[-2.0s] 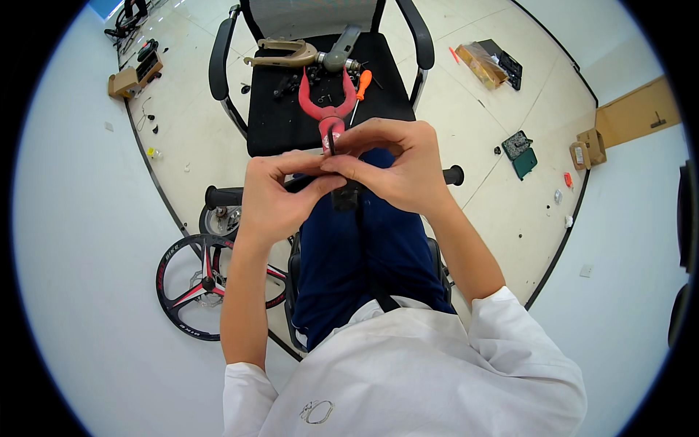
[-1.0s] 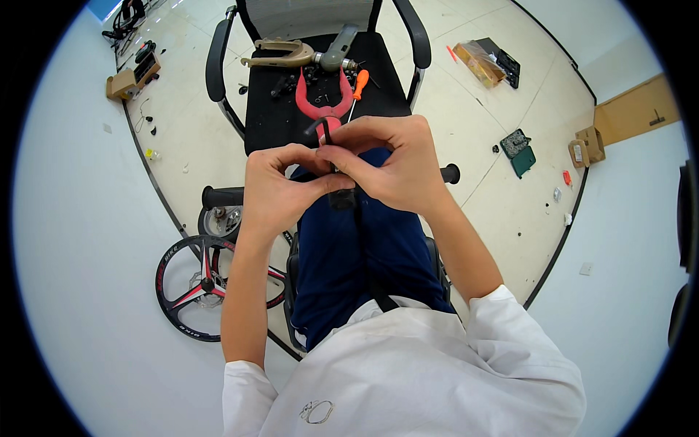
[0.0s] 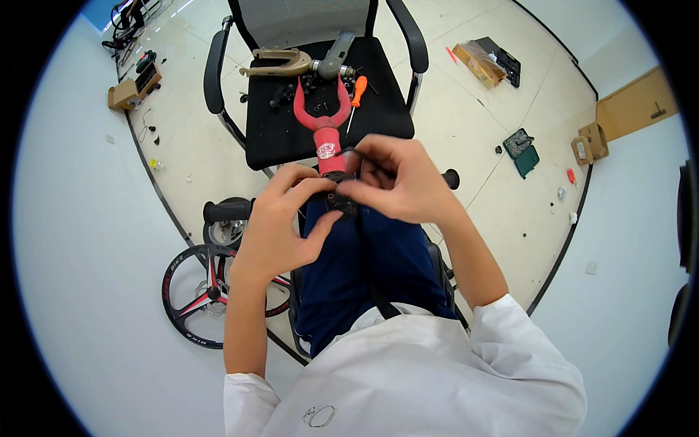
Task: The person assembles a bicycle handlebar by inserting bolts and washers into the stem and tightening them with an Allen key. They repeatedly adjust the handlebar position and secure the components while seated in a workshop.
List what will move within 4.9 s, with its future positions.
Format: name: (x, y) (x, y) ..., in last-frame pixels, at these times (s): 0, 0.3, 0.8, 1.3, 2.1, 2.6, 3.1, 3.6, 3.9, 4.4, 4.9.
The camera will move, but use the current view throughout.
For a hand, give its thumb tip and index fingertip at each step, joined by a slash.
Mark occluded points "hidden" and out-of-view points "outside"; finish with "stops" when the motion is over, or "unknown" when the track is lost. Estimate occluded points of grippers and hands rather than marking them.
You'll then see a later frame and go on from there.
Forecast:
black Allen key: (363, 156) (349, 181) (344, 183) (375, 138) (417, 82) (375, 109) (375, 118) (385, 124) (398, 169) (356, 188) (358, 187)
black handlebar: (341, 194) (337, 193) (331, 192) (333, 193) (338, 188) (326, 185) (244, 135) (268, 137) (270, 123) stops
black handlebar stem: (342, 205) (342, 205) (342, 205) (342, 205) (342, 205) (342, 205) (342, 205) (342, 205) (342, 205) (322, 209) (320, 213)
small stem bolt: hidden (327, 187) (326, 186) (324, 186) (403, 103) (386, 107) (374, 110) (365, 112) stops
left hand: (333, 214)/(328, 191) (308, 218)/(319, 196) (316, 207)/(311, 185) (316, 205)/(308, 192) (322, 212)/(310, 190) (325, 204)/(317, 162) (255, 127)/(244, 137) (281, 139)/(257, 130) (341, 213)/(318, 162) (317, 211)/(309, 180) (309, 202)/(306, 200)
right hand: (350, 187)/(355, 170) (334, 206)/(341, 186) (334, 201)/(333, 184) (333, 201)/(340, 183) (408, 102)/(406, 97) (367, 116)/(372, 116) (370, 122)/(373, 119) (374, 130)/(375, 126) (388, 173)/(387, 169) (351, 199)/(346, 197) (333, 197)/(338, 204)

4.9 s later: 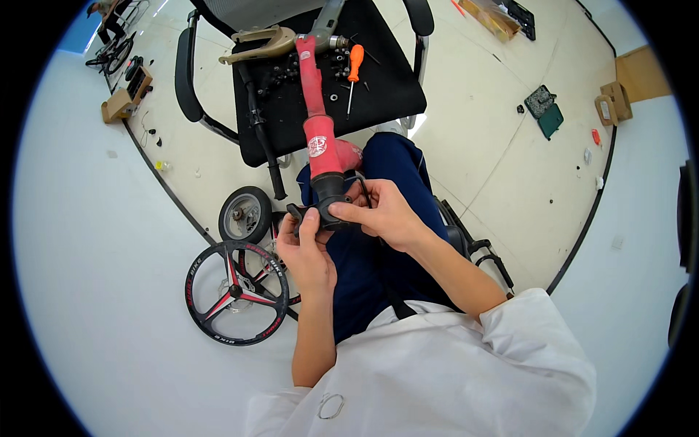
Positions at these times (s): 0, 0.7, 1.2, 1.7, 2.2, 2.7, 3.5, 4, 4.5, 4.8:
black Allen key: (363, 187) (357, 176) (358, 186) (358, 196) (359, 257) (362, 206) (374, 140) hidden hidden hidden
red bicycle frame with fork: (321, 145) (320, 146) (319, 146) (321, 152) (321, 250) (339, 275) (347, 231) (351, 195) (342, 185) (345, 179)
black handlebar stem: (325, 215) (327, 214) (321, 212) (327, 213) (343, 323) (366, 331) (366, 306) (360, 277) (327, 266) (341, 251)
left hand: (309, 211)/(306, 206) (309, 220)/(313, 209) (323, 214)/(302, 204) (344, 219)/(315, 207) (359, 314)/(339, 310) (373, 326)/(369, 324) (383, 296)/(371, 290) (382, 250)/(365, 259) (337, 237)/(322, 240) (304, 231)/(333, 228)
right hand: (333, 205)/(342, 208) (333, 177)/(343, 194) (337, 163)/(333, 186) (338, 172)/(338, 191) (342, 281)/(339, 274) (330, 230)/(325, 219) (342, 154)/(341, 159) (350, 116)/(353, 126) (358, 105)/(359, 117) (362, 102)/(363, 113)

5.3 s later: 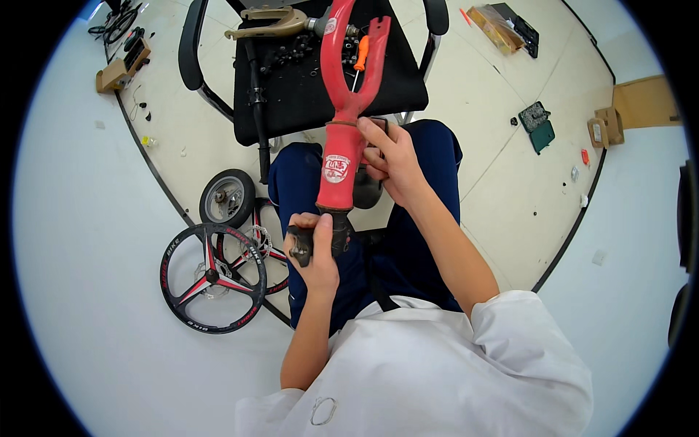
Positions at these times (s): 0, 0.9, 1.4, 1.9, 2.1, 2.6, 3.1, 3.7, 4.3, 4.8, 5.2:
red bicycle frame with fork: (340, 166) (329, 162) (319, 181) (323, 177) (322, 174) (326, 165) (334, 157) (337, 122) (340, 96) (362, 97) (367, 99)
black handlebar stem: (321, 237) (319, 239) (328, 245) (321, 250) (333, 248) (319, 242) (333, 230) (315, 200) (307, 165) (312, 156) (321, 153)
left hand: (327, 216)/(319, 227) (330, 211)/(328, 220) (305, 225)/(337, 227) (337, 225)/(321, 224) (347, 224)/(316, 221) (327, 218)/(324, 212) (336, 250)/(321, 242) (307, 221)/(313, 213) (314, 190)/(282, 171) (297, 173)/(287, 148) (222, 210)/(215, 207)
right hand: (357, 117)/(353, 129) (308, 136)/(325, 129) (291, 151)/(309, 146) (283, 130)/(308, 136) (285, 114)/(307, 126) (309, 105)/(312, 112) (319, 95)/(316, 105) (330, 65)/(326, 76) (351, 53)/(346, 60) (387, 55)/(378, 61) (391, 57)/(378, 62)

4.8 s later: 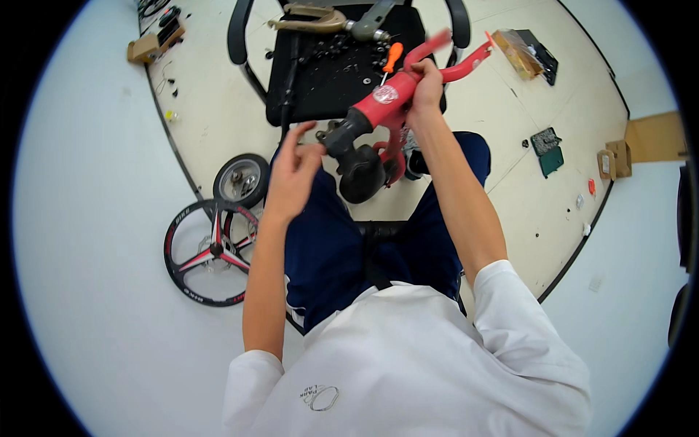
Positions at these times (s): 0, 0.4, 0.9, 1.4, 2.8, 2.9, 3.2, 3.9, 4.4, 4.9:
red bicycle frame with fork: (387, 97) (391, 99) (395, 101) (381, 114) (382, 113) (381, 113) (377, 113) (380, 115) (378, 115) (379, 109)
black handlebar stem: (337, 140) (343, 142) (347, 144) (331, 153) (345, 161) (346, 161) (331, 146) (330, 150) (330, 152) (325, 132)
left hand: (322, 152)/(315, 130) (241, 185)/(233, 182) (283, 202)/(281, 185) (312, 156)/(312, 154) (332, 173)/(351, 179) (337, 177)/(357, 180) (324, 167)/(307, 121) (338, 170)/(322, 135) (349, 176)/(328, 134) (330, 160)/(315, 97)
right hand: (413, 62)/(404, 67) (416, 65)/(404, 68) (417, 68)/(407, 73) (409, 80)/(403, 84) (418, 81)/(411, 89) stops

